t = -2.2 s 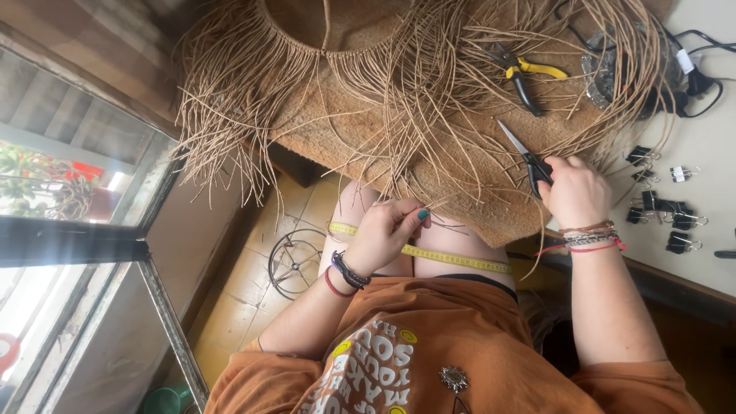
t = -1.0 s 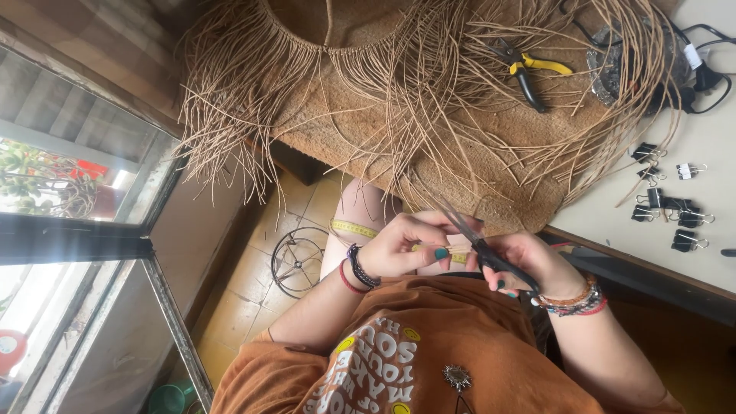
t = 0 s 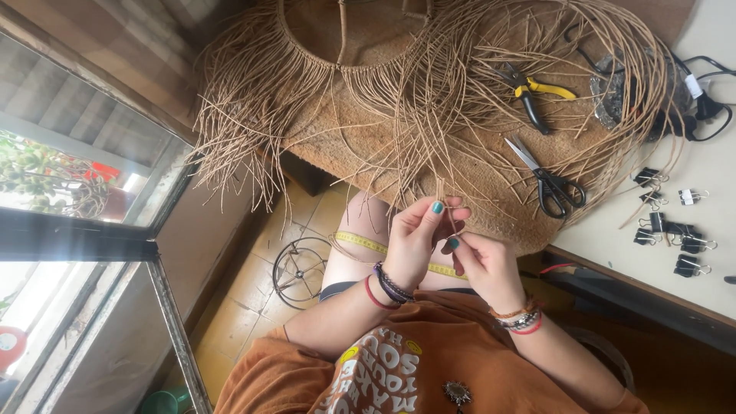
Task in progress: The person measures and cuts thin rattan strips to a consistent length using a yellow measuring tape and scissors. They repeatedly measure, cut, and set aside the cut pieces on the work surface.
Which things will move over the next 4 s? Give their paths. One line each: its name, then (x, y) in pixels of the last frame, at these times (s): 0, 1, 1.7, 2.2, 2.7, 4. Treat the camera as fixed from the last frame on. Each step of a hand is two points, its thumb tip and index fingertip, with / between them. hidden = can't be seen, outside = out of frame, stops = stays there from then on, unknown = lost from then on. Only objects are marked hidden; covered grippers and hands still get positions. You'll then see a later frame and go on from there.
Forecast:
bundle of thin rattan strips: (446, 224) (380, 207) (404, 226) (451, 248) (411, 236) (417, 236)
left hand: (441, 204)/(458, 201) (234, 153)/(247, 148) (337, 211)/(345, 218) (443, 256)/(445, 247) (353, 226)/(355, 200) (440, 234)/(436, 253)
right hand: (452, 233)/(451, 262) (531, 248)/(516, 250) (575, 259)/(558, 256) (482, 253)/(469, 251) (520, 249)/(510, 244) (548, 208)/(561, 177)

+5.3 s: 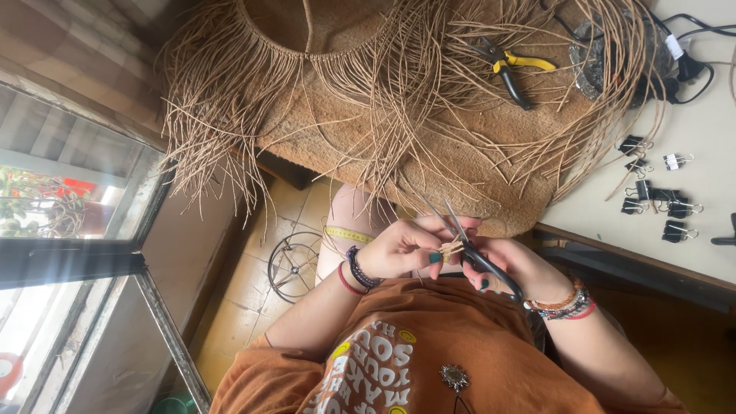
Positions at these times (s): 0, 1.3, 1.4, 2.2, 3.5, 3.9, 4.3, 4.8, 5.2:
black-handled scissors: (471, 251) (533, 148) (533, 148) (533, 148) (533, 148) (533, 148) (533, 148) (535, 152) (546, 211)
bundle of thin rattan strips: (437, 251) (441, 211) (441, 212) (386, 235) (416, 228) (418, 239) (436, 243) (412, 220) (403, 209)
left hand: (439, 258)/(435, 276) (442, 197)/(461, 203) (443, 195)/(461, 206) (242, 175)/(249, 138) (379, 232)/(383, 228) (389, 256)/(390, 223) (457, 252)/(457, 246) (416, 226)/(414, 236) (405, 212)/(400, 225)
right hand: (469, 280)/(463, 270) (449, 215)/(443, 222) (447, 214)/(441, 217) (504, 245)/(494, 252) (532, 235)/(517, 230) (490, 234)/(479, 234) (480, 232)/(476, 245) (545, 179)/(556, 149) (548, 238)/(531, 215)

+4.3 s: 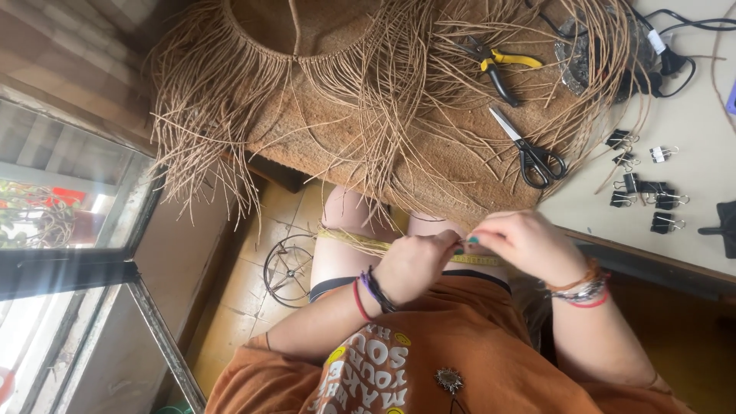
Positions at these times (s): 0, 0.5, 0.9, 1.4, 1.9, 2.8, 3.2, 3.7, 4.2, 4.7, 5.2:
black-handled scissors: (526, 147) (528, 150) (539, 209) (498, 226) (492, 235) (513, 189) (535, 142) stops
bundle of thin rattan strips: (431, 244) (406, 221) (397, 210) (417, 225) (414, 242) (419, 252) (409, 233) (415, 206) (444, 213) stops
left hand: (453, 252)/(452, 246) (410, 227)/(409, 238) (399, 214)/(395, 227) (412, 236)/(408, 242) (422, 250)/(415, 262) (425, 264)/(424, 284) (408, 242)/(411, 268) (413, 189)/(433, 198) (443, 204)/(462, 206) (446, 209)/(465, 213) (447, 208)/(464, 217)
right hand: (475, 232)/(471, 244) (538, 177)/(548, 146) (542, 236)/(525, 213) (480, 257)/(475, 228) (486, 261)/(475, 245) (499, 223)/(502, 189) (480, 214)/(457, 200) (449, 227)/(445, 242) (453, 218)/(446, 214) (454, 224)/(463, 216) (451, 222)/(460, 207)

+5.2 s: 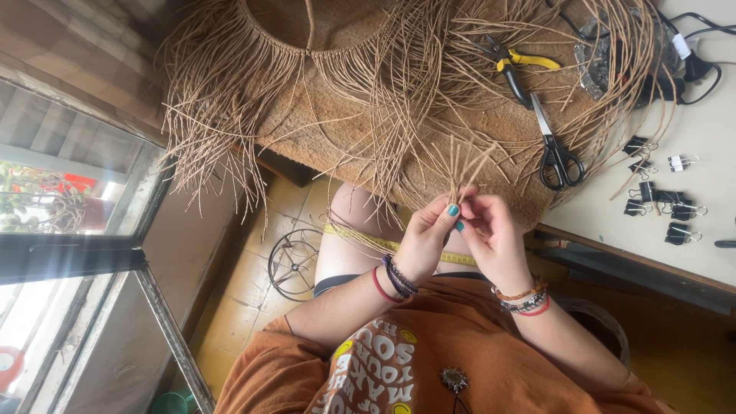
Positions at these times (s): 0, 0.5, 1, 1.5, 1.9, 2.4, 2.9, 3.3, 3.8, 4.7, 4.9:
black-handled scissors: (550, 143) (550, 143) (550, 143) (550, 143) (550, 143) (550, 143) (550, 143) (550, 143) (550, 141) (486, 233) (482, 230)
bundle of thin rattan strips: (455, 214) (379, 191) (380, 237) (415, 232) (408, 248) (420, 218) (437, 248) (431, 244) (420, 226) (419, 225) (424, 230)
left hand: (457, 204)/(473, 215) (298, 130)/(316, 139) (305, 145)/(226, 132) (371, 236)/(393, 233) (377, 250)/(381, 206) (358, 218)/(366, 213) (461, 264)/(457, 237) (431, 252)/(415, 250) (438, 228)/(433, 238) (436, 227)/(434, 237) (437, 231)/(439, 243)
right hand: (459, 219)/(469, 204) (461, 238)/(448, 249) (517, 257)/(521, 263) (547, 243)/(537, 241) (499, 244)/(502, 251) (560, 233)/(533, 215) (464, 248)/(445, 239) (489, 247)/(499, 255) (562, 157)/(568, 145) (474, 266)/(477, 249) (469, 267)/(475, 248)

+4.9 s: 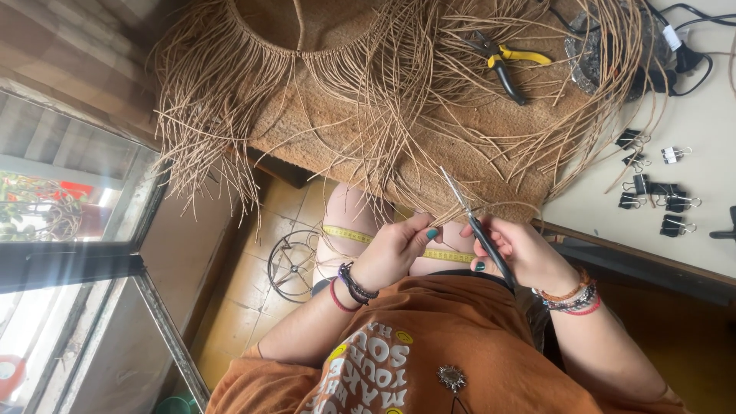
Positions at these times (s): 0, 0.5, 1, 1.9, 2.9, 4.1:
black-handled scissors: (477, 228) (478, 241) (540, 139) stops
bundle of thin rattan strips: (420, 229) (431, 243) (427, 234) (440, 211) (376, 236) (410, 225)
left hand: (433, 230)/(436, 241) (436, 247)/(435, 265) (429, 238)/(431, 259) (439, 198)/(462, 203) (284, 157)/(230, 139) (373, 229)/(390, 224)
right hand: (466, 265)/(472, 246) (470, 263)/(466, 261) (501, 196)/(484, 181) (452, 210)/(445, 240) (495, 249)/(485, 251) (537, 239)/(530, 238)

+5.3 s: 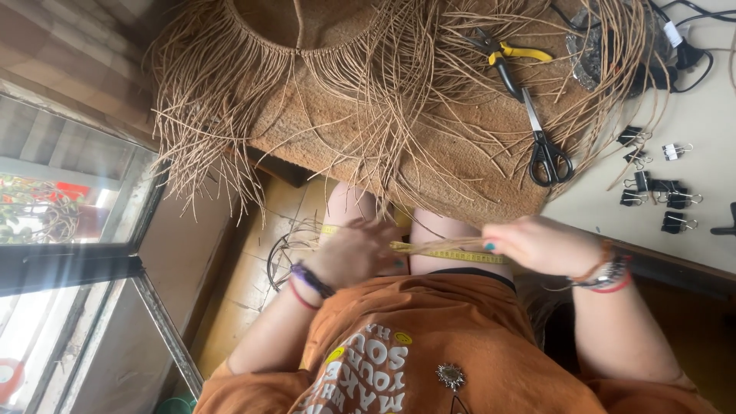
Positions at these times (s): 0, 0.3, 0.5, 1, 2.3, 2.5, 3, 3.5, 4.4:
black-handled scissors: (542, 139) (542, 139) (540, 137) (553, 185) (494, 236) (525, 155) (516, 141) stops
bundle of thin rattan strips: (414, 247) (430, 240) (417, 225) (394, 211) (422, 241) (427, 242) (405, 199) (426, 201) (418, 193)
left hand: (404, 268)/(406, 253) (459, 243)/(455, 240) (441, 221)/(431, 229) (411, 208)/(402, 224) (423, 247)/(413, 270) (426, 249)/(424, 274) (408, 190)/(418, 209) (428, 191)/(446, 189) (412, 164)/(430, 172)
right hand: (491, 245)/(503, 256) (495, 209)/(486, 204) (549, 160)/(561, 148) (551, 212)/(548, 184) (484, 252)/(481, 236) (532, 178)/(543, 164) (493, 203)/(480, 217) (479, 213)/(482, 216) (431, 205)/(417, 217)

